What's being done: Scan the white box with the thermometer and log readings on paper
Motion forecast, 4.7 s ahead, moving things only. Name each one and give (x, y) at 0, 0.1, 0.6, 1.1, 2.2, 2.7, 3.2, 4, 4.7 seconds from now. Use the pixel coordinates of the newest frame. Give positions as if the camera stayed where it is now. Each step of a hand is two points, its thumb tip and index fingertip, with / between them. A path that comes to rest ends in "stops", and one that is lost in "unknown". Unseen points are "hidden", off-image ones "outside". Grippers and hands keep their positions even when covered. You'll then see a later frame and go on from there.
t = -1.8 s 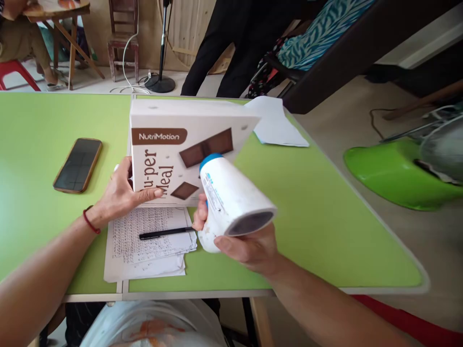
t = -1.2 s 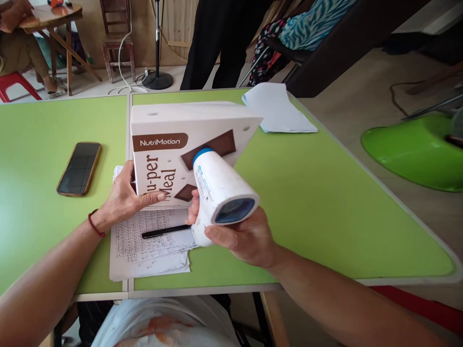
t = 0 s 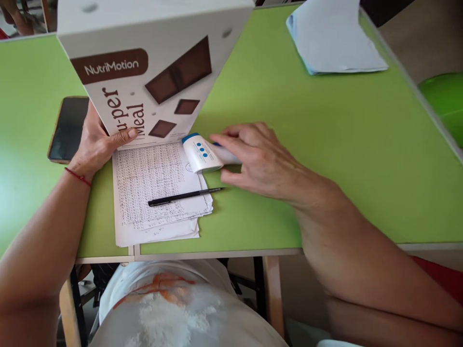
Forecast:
white NutriMotion box: (153, 72) (150, 76) (153, 98) (153, 112) (154, 110) stops
white and blue infrared thermometer: (210, 154) (219, 150) stops
black pen: (184, 196) (184, 196) (300, 172) (265, 191) (259, 195) (257, 194) (262, 191) stops
left hand: (143, 133)/(122, 91) (144, 135)/(123, 90) (147, 141)/(125, 94) (148, 144)/(128, 92) (145, 148)/(126, 96) stops
right hand: (219, 167)/(204, 147) (216, 176)/(203, 164) (212, 182)/(216, 185) (191, 187)/(201, 194) (194, 187)/(200, 196) (193, 187)/(200, 196) (196, 185)/(201, 193) stops

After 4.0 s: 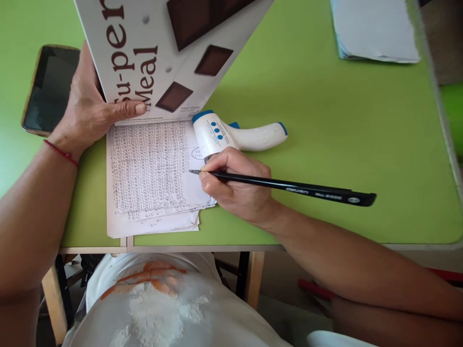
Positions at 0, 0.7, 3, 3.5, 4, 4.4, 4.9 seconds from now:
white NutriMotion box: (168, 52) (168, 52) outside stops
black pen: (284, 185) (287, 184) (189, 177) stops
smartphone in brown case: (49, 89) (49, 89) (49, 89) (49, 89) (49, 89) (40, 96) (43, 93)
right hand: (203, 173)/(211, 184) (204, 172)/(212, 183) (230, 177)/(223, 175) (229, 178)/(220, 176) (226, 179)/(220, 179) stops

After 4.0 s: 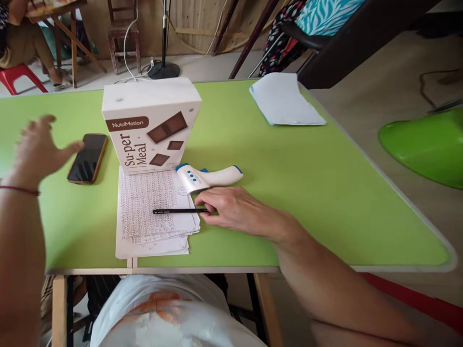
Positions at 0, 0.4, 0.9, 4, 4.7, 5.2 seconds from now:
black pen: (182, 210) (183, 211) (182, 210) (180, 226) stops
left hand: (88, 148)/(65, 126) (104, 154)/(102, 130) (109, 150)/(105, 135) (15, 142)/(12, 140) (15, 137)/(23, 143) unknown
right hand: (206, 211)/(203, 211) (206, 211)/(201, 211) (205, 209)/(201, 210) (34, 206)/(27, 203) (34, 207)/(22, 215) (180, 255)/(171, 264)

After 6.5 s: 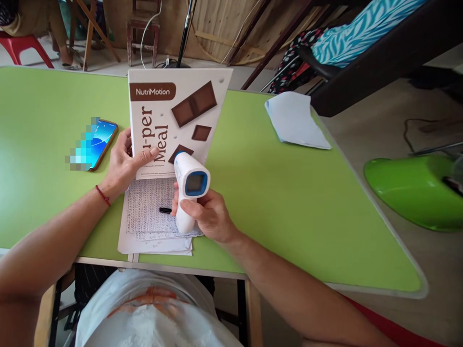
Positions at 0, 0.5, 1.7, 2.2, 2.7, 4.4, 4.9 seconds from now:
white and blue infrared thermometer: (188, 189) (193, 190) (223, 161) stops
black pen: (167, 210) (167, 210) (167, 210) (185, 211) (196, 206) (206, 204) (212, 188)
stack of handwritten log sheets: (152, 216) (152, 216) (152, 216) (152, 216) (152, 216) (160, 202) (162, 192)
left hand: (160, 152)/(145, 134) (162, 154)/(149, 137) (156, 162)/(143, 129) (156, 167)/(145, 131) (153, 170)/(144, 138) unknown
right hand: (177, 202)/(179, 198) (182, 204)/(183, 203) (209, 193)/(202, 183) (206, 210)/(213, 208) (214, 197)/(198, 189) (186, 229)/(191, 196) (193, 205)/(198, 176)

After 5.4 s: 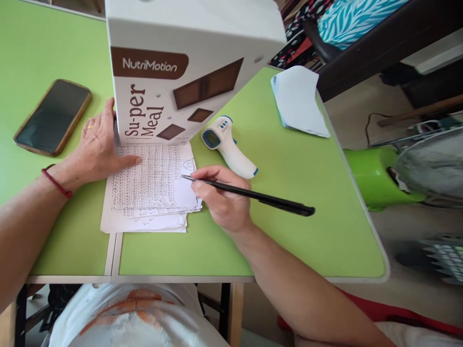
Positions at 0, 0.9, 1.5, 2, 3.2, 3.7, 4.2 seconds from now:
black pen: (250, 194) (238, 190) (241, 189) (243, 189) (248, 186) (264, 198) (187, 197)
left hand: (146, 162)/(129, 107) (146, 179)/(129, 107) (146, 179)/(129, 106) (148, 179)/(129, 109) (149, 178)/(129, 106) (147, 177)/(129, 108) (152, 135)/(120, 71)
right hand: (195, 181)/(191, 179) (186, 184)/(186, 185) (188, 183)/(189, 186) (188, 184)/(190, 186) (193, 182)/(193, 186) (203, 176)/(201, 180) (211, 181)/(198, 181)

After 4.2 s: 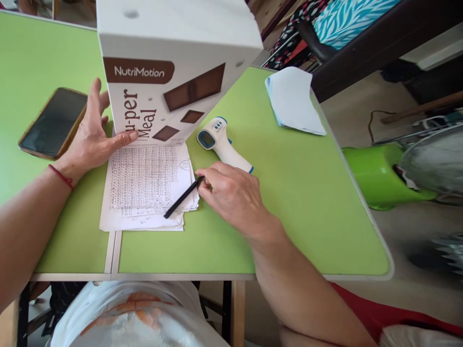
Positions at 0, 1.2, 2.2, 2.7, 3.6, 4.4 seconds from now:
white NutriMotion box: (172, 79) (181, 86) (182, 87) (148, 47) (159, 76) (159, 76)
white and blue infrared thermometer: (223, 146) (200, 177) (200, 177) (239, 136) (227, 150) (227, 150)
black pen: (184, 197) (174, 215) (174, 215) (174, 215) (185, 184) (229, 187)
left hand: (147, 137)/(116, 78) (156, 149)/(138, 136) (154, 151)/(139, 135) (131, 128)/(116, 97) (142, 168)/(128, 115) (136, 167)/(124, 112)
right hand: (207, 180)/(195, 181) (181, 196)/(184, 196) (182, 196)/(186, 196) (229, 151)/(240, 132) (208, 182)/(201, 188) (183, 183)/(189, 186)

